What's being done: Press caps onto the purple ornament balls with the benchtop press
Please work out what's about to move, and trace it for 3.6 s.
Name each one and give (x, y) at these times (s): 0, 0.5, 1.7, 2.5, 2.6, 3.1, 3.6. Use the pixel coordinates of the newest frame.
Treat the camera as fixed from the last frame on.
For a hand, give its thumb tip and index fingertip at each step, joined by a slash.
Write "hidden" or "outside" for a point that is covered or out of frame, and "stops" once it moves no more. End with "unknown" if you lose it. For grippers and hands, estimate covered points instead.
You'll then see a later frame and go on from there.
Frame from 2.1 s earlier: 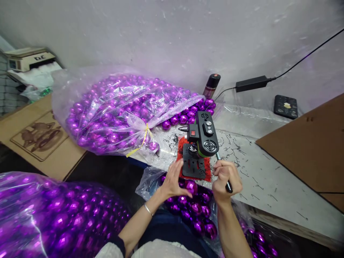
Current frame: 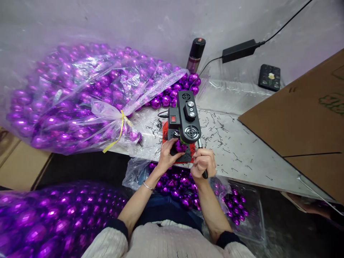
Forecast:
press lever with black handle: (204, 173) (206, 173) (207, 174) (208, 173) (208, 173) (214, 172) (211, 173)
purple ornament ball: hidden hidden hidden (162, 142) (164, 143) (174, 143) (180, 146)
left hand: (184, 152)/(178, 140) (184, 152)/(178, 140) (170, 104)/(170, 96) (160, 141)/(160, 138) (161, 140)/(161, 139) (178, 148)/(171, 137) (185, 152)/(179, 140)
right hand: (201, 161)/(191, 163) (204, 161)/(193, 164) (202, 158)/(194, 164) (203, 157)/(195, 163) (204, 157)/(195, 163) (206, 153)/(197, 162) (203, 155)/(195, 162)

